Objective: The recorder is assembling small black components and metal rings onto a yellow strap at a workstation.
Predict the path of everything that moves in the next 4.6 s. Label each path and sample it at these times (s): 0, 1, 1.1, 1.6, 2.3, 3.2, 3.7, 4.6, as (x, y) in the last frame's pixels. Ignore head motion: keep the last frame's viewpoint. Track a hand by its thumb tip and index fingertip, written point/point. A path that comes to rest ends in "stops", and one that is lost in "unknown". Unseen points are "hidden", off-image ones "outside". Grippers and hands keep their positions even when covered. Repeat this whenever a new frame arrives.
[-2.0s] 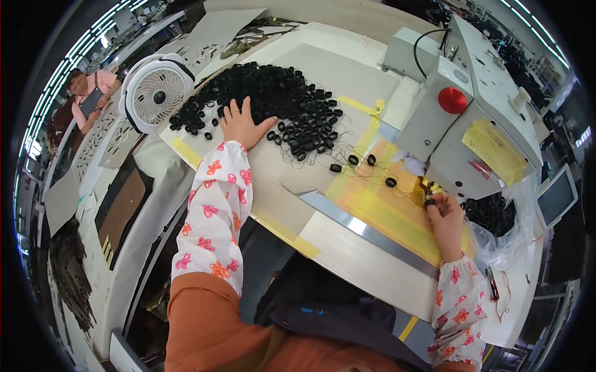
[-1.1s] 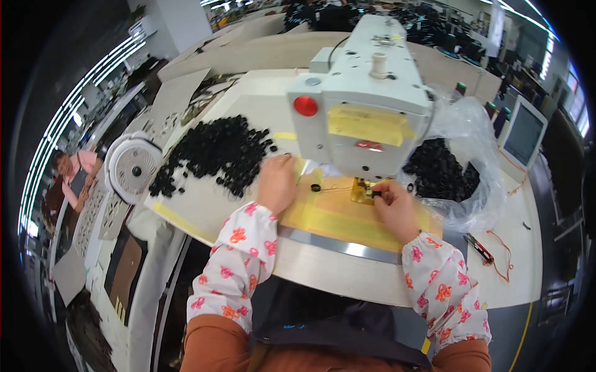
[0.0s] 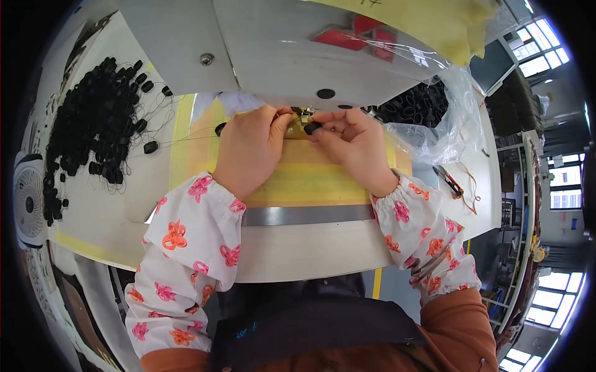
small black loop: (312, 127) (290, 133) (287, 131) (299, 132) (300, 118) (300, 116) (301, 115) hidden
left hand: (289, 116)/(278, 122) (292, 146)/(289, 134) (292, 145)/(288, 134) (296, 137)/(288, 130) (296, 123)/(284, 120) (293, 118)/(283, 116) (295, 117)/(274, 118) (288, 118)/(281, 115)
right hand: (316, 132)/(317, 120) (306, 134)/(308, 128) (303, 139)/(306, 133) (308, 137)/(311, 124) (314, 123)/(319, 120) (317, 117)/(321, 118) (315, 118)/(322, 117) (312, 121)/(321, 117)

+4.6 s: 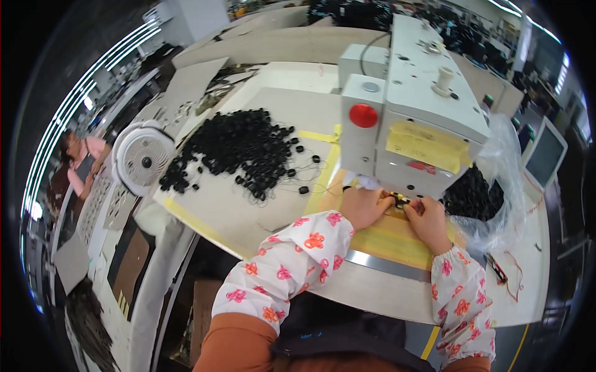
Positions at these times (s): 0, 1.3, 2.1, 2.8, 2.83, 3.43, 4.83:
small black loop: (414, 204) (406, 218) (402, 205) (400, 202) (401, 201) (399, 201) hidden
left hand: (394, 201)/(389, 197) (402, 222)/(402, 213) (397, 209)/(391, 205) (398, 203)/(380, 204) (400, 203)/(379, 206) (398, 203)/(387, 199) (343, 181)/(339, 180)
right hand: (409, 207)/(415, 206) (413, 223)/(415, 215) (410, 209)/(413, 206) (411, 204)/(415, 205) (411, 205)/(416, 205) (411, 205)/(415, 204) (441, 201)/(447, 200)

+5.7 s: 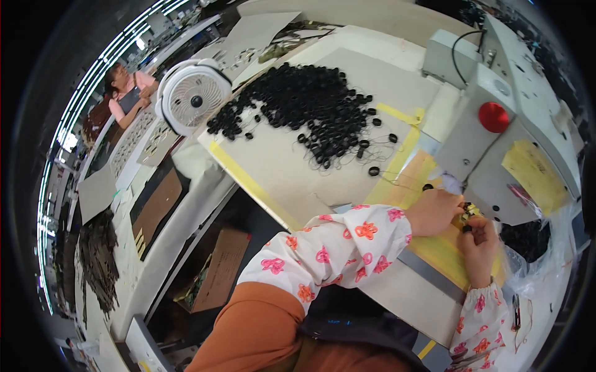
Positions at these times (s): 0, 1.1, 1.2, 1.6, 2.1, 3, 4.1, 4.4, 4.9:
small black loop: (467, 229) (459, 218) (452, 222) (450, 222) (457, 223) (458, 211) (454, 209) (458, 208) hidden
left hand: (458, 214)/(453, 210) (453, 215)/(449, 213) (451, 224)/(442, 219) (454, 233)/(447, 227) (453, 229)/(453, 219) (452, 212)/(443, 205) (448, 209)/(439, 203) (451, 209)/(441, 204) (443, 237)/(450, 234)
right hand: (469, 232)/(471, 224) (458, 221)/(465, 212) (450, 227)/(458, 218) (454, 238)/(459, 228) (457, 232)/(463, 224) (464, 218)/(467, 215) (463, 219)/(467, 220) (465, 216)/(469, 216) (458, 222)/(462, 222)

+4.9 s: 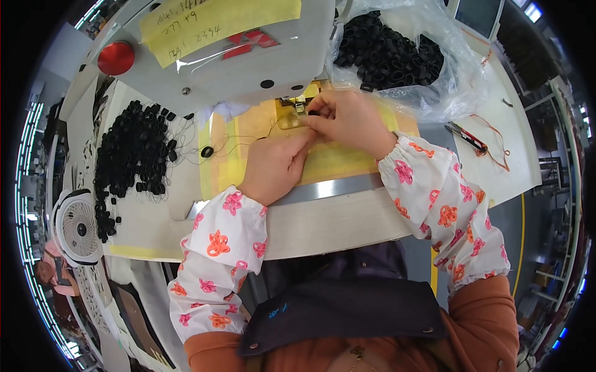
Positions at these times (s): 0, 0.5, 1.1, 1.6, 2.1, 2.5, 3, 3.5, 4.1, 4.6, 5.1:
small black loop: (314, 113) (297, 148) (296, 122) (299, 109) (300, 109) (302, 109) (301, 108) (297, 106) (299, 105) hidden hidden
left hand: (304, 143)/(310, 135) (289, 123)/(287, 120) (296, 129)/(294, 120) (298, 114)/(290, 116) (295, 115)/(285, 116) (296, 112)/(288, 118) (299, 109)/(286, 118) (293, 112)/(284, 115) (293, 109)/(285, 111) (228, 136)/(217, 152) (287, 121)/(273, 107)
right hand: (308, 117)/(316, 111) (300, 155)/(296, 150) (302, 121)/(306, 121) (309, 110)/(314, 106) (315, 106)/(319, 104) (315, 106)/(318, 103) (313, 106)/(317, 102) (312, 107)/(317, 103) (310, 103)/(318, 101) (361, 82)/(360, 76) (326, 108)/(318, 100)

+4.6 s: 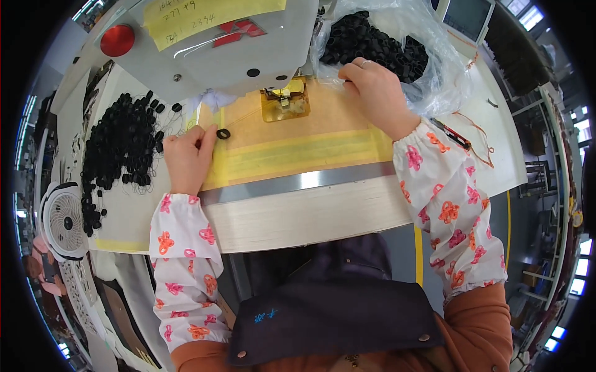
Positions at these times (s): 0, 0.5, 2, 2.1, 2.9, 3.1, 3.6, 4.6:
small black loop: hidden (309, 99) (275, 116) (275, 117) (284, 119) (285, 123) (289, 112) (287, 103)
left hand: (218, 129)/(206, 145) (275, 116)/(262, 103) (290, 117)/(284, 113) (290, 121)/(283, 117) (296, 124)/(294, 119) (299, 127)/(295, 123) (286, 120)/(281, 113) (284, 106)/(278, 108)
right hand: (347, 80)/(346, 75) (312, 104)/(305, 96) (294, 123)/(289, 112) (292, 126)/(287, 115) (300, 129)/(298, 118) (303, 132)/(298, 121) (299, 119)/(300, 106) (299, 101)/(302, 100)

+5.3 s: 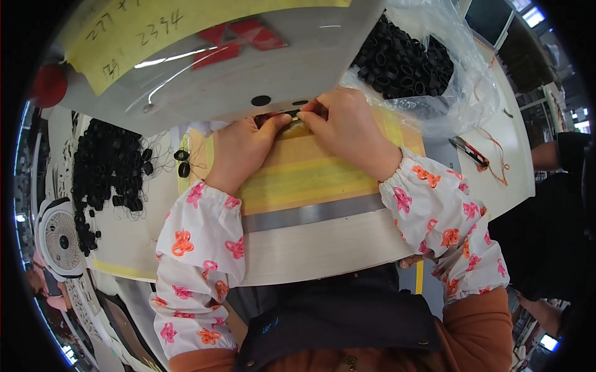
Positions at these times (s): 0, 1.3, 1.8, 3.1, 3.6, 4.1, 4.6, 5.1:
small black loop: hidden (278, 111) (293, 116) (278, 119) (286, 125) (292, 114) stops
left hand: (285, 116)/(280, 112) (265, 114)/(252, 116) (291, 151)/(302, 144) (274, 138)/(278, 128) (278, 133)/(272, 122) (285, 120)/(281, 117) (285, 119)/(277, 120) (287, 117)/(273, 124)
right hand: (309, 113)/(316, 111) (291, 110)/(296, 110) (293, 128)/(307, 125) (288, 143)/(298, 136) (300, 123)/(304, 113) (306, 114)/(312, 112) (308, 113)/(315, 111) (309, 113)/(316, 110)

